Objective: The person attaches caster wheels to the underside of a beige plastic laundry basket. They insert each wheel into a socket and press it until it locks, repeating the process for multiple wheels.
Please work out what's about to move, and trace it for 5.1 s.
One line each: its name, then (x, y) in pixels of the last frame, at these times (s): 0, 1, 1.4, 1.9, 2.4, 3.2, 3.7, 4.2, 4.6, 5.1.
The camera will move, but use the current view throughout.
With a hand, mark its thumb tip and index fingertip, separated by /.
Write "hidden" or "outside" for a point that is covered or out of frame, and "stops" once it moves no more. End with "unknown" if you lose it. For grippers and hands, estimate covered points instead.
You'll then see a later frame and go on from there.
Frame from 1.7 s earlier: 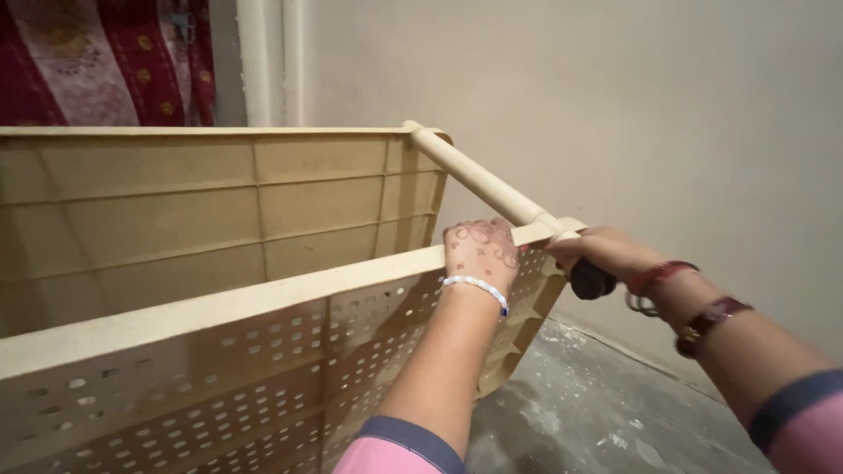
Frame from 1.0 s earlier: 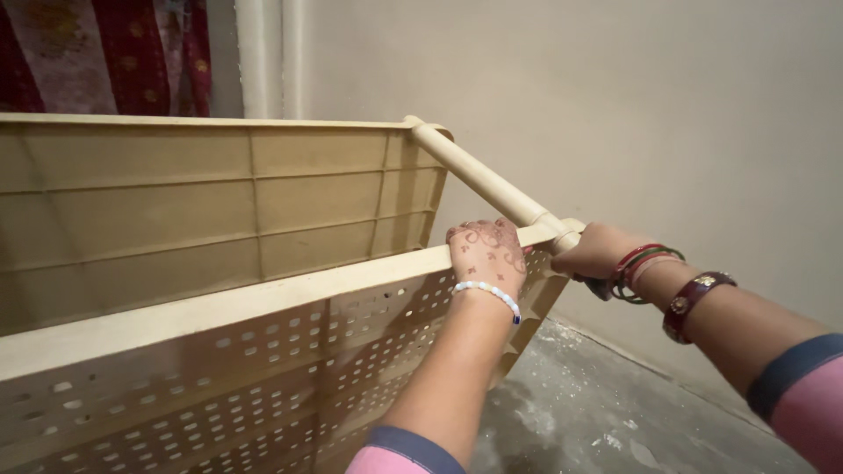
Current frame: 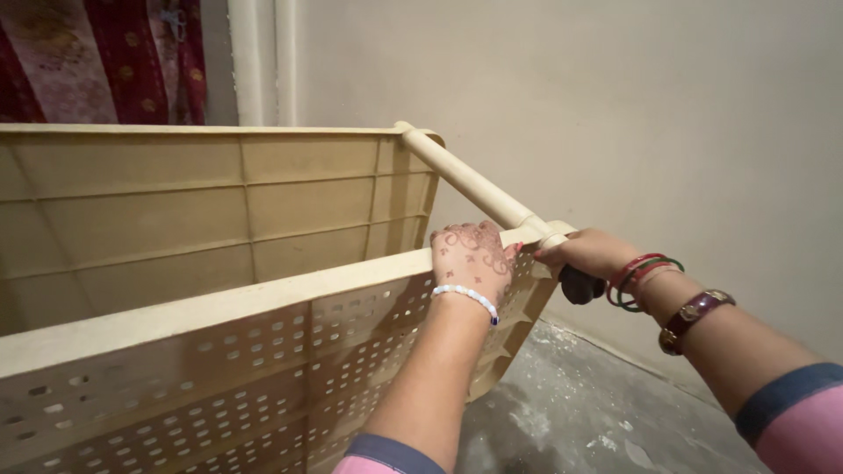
beige plastic basket rack: (244, 292) (235, 302) (242, 299) (241, 300) (242, 301) (239, 301) (237, 307) (237, 315) stops
left hand: (512, 246)/(484, 250) (514, 247)/(484, 251) (520, 247)/(486, 250) (520, 248)/(488, 250) (518, 251)/(487, 252) (518, 250)/(486, 252) (518, 248)/(486, 252) (505, 253)/(486, 249) (501, 261)/(474, 239) (483, 286)/(471, 238)
right hand: (541, 256)/(553, 270) (538, 263)/(542, 270) (539, 265)/(555, 271) (541, 269)/(561, 274) (533, 268)/(546, 273) (539, 272)/(559, 272) (535, 262)/(546, 272) (533, 264)/(551, 261) (558, 255)/(555, 257) (537, 288)/(553, 258)

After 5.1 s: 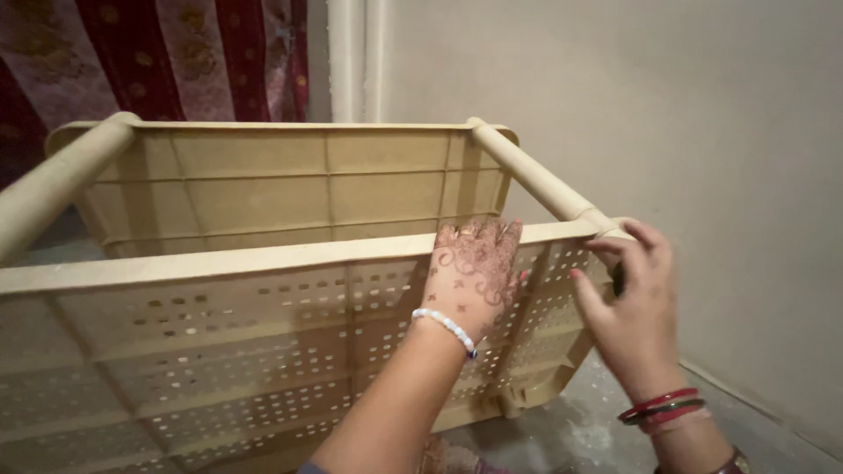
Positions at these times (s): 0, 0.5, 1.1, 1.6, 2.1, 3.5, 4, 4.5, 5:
beige plastic basket rack: (303, 270) (284, 284) (273, 289) (252, 285) (253, 285) (253, 286) (225, 287) (224, 292) (218, 292)
left hand: (522, 271)/(514, 222) (457, 264)/(444, 244) (398, 262)/(377, 247) (347, 270)/(340, 241) (314, 266)/(299, 237) (257, 276)/(247, 241) (171, 283)/(155, 253) (171, 282)/(152, 254) (128, 291)/(121, 260)
right hand: (580, 278)/(600, 248) (497, 251)/(492, 238) (506, 243)/(498, 240) (495, 244)/(494, 236) (402, 260)/(405, 237) (374, 290)/(386, 231) (307, 267)/(305, 246) (325, 264)/(324, 248) (339, 263)/(340, 242)

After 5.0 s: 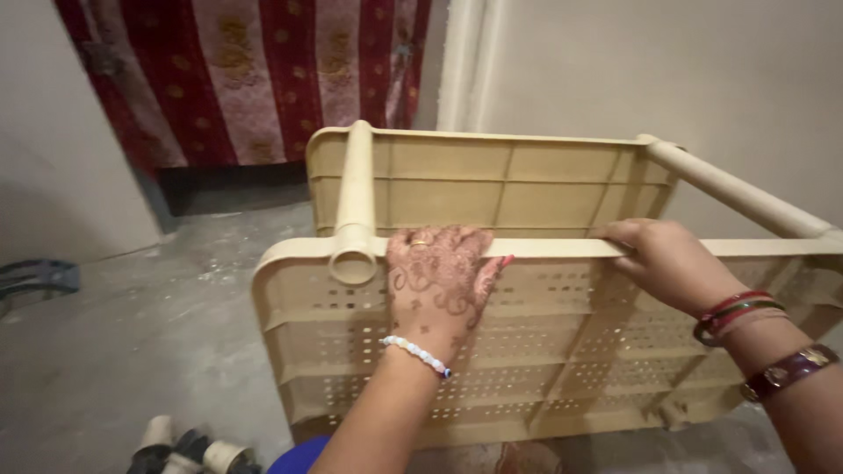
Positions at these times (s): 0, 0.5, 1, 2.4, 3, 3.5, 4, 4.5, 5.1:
beige plastic basket rack: (520, 270) (512, 279) (513, 296) (526, 272) (442, 288) (460, 301) (360, 340) stops
black caster wheel with beige stem: (229, 459) (229, 459) (229, 459) (229, 459) (229, 459) (229, 459) (229, 459) (229, 459) outside
left hand: (502, 259)/(484, 235) (368, 214)/(350, 197) (346, 245)/(332, 226) (354, 255)/(307, 244) (268, 242)/(295, 235) (261, 300)/(284, 285) (236, 361)/(247, 344) outside outside
right hand: (607, 256)/(601, 238) (587, 270)/(603, 247) (487, 297)/(493, 233) (588, 274)/(610, 259) (456, 300)/(464, 246) (435, 267)/(442, 245) (416, 324)/(417, 281) outside outside

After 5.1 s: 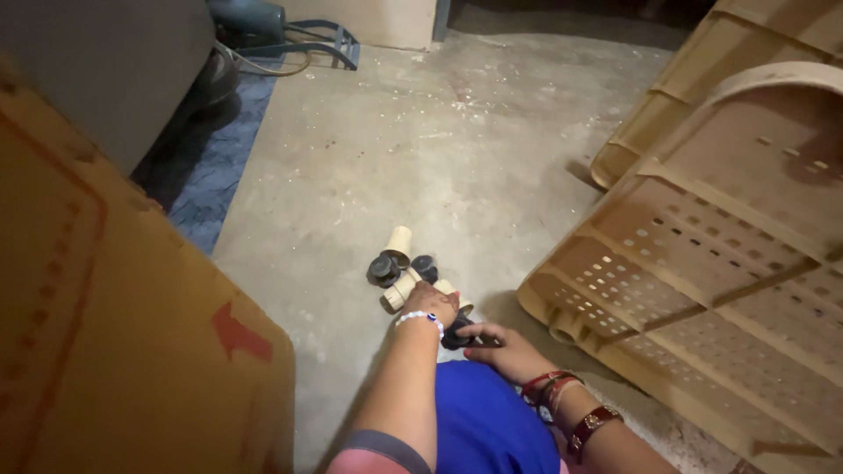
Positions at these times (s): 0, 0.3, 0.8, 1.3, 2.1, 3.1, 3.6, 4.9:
beige plastic basket rack: (711, 237) (711, 237) (711, 237) (711, 237) (711, 237) outside outside hidden
black caster wheel with beige stem: (454, 316) (460, 308) (597, 339) outside outside outside outside outside
left hand: (460, 288)/(428, 287) (484, 297)/(455, 288) (618, 311)/(578, 310) outside outside outside outside outside
right hand: (469, 355)/(460, 337) (474, 347)/(463, 320) (608, 373)/(597, 351) outside outside outside outside outside

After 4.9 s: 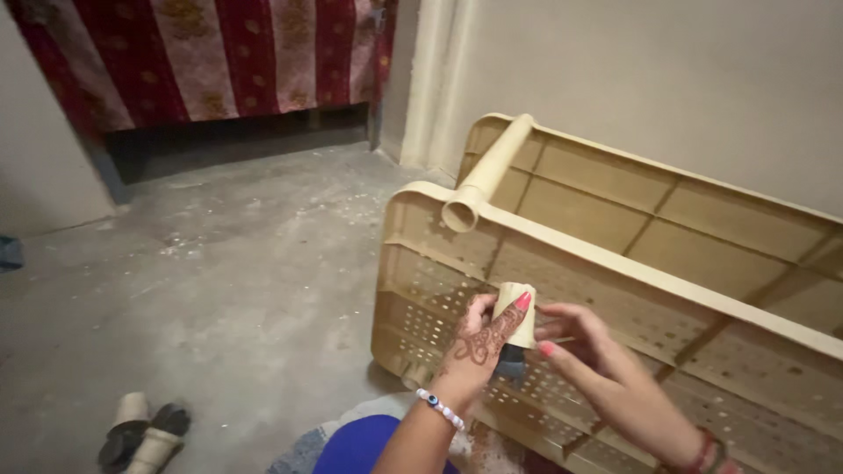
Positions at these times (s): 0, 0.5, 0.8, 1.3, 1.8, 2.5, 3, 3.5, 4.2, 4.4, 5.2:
beige plastic basket rack: (619, 296) (619, 296) (619, 296) (595, 259) (611, 256) (639, 271) (647, 281) (658, 282) (621, 283) (632, 287) (644, 288)
black caster wheel with beige stem: (514, 329) (465, 296) (444, 279) (444, 239) (451, 233) (455, 229) (435, 245) (435, 241) (447, 238) stops
left hand: (518, 307)/(511, 299) (499, 312)/(449, 266) (469, 295)/(434, 249) (463, 245)/(440, 212) (466, 239)/(453, 204) (464, 261)/(432, 242) (469, 253)/(434, 250) (376, 229)/(359, 212) (482, 247)/(457, 206) (480, 241)/(450, 209) (478, 253)/(432, 232)
right hand: (543, 349)/(538, 313) (493, 292)/(475, 294) (486, 292)/(473, 288) (529, 245)/(543, 225) (534, 245)/(543, 225) (543, 256)/(547, 226) (553, 260)/(551, 227) stops

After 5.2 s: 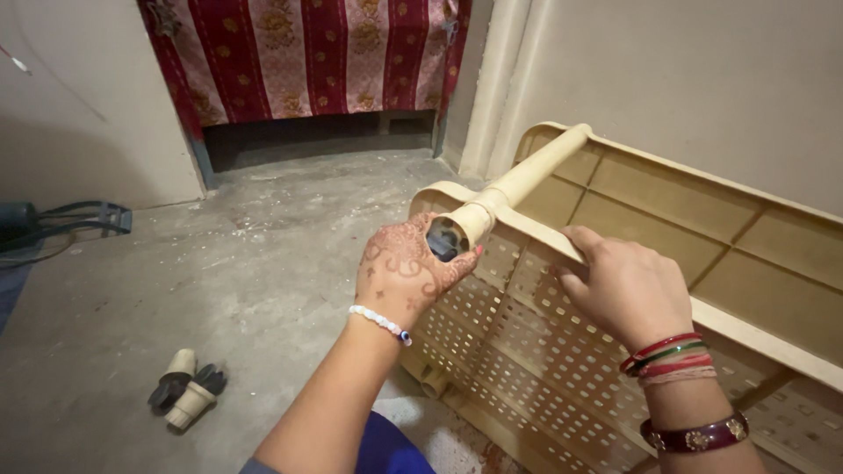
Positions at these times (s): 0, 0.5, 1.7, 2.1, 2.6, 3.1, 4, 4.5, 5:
beige plastic basket rack: (635, 303) (635, 303) (643, 308) (649, 309) (649, 304) (649, 310) (651, 311) (626, 300) (590, 273)
black caster wheel with beige stem: (457, 233) (462, 231) (457, 241) (451, 242) (462, 238) (452, 244) (459, 245) (449, 242) (436, 235)
left hand: (480, 253)/(439, 229) (485, 247)/(434, 235) (478, 251)/(459, 231) (403, 205)/(426, 222) (497, 250)/(444, 224) (488, 232)/(487, 241) (486, 239)/(459, 219) (447, 170)/(461, 166) (439, 166)/(454, 184)
right hand: (563, 276)/(571, 238) (565, 277)/(572, 238) (567, 275)/(574, 238) (566, 277)/(573, 239) (564, 275)/(574, 241) (568, 277)/(576, 242) (567, 280)/(574, 242) (513, 269)/(491, 272) (471, 210)/(420, 209)

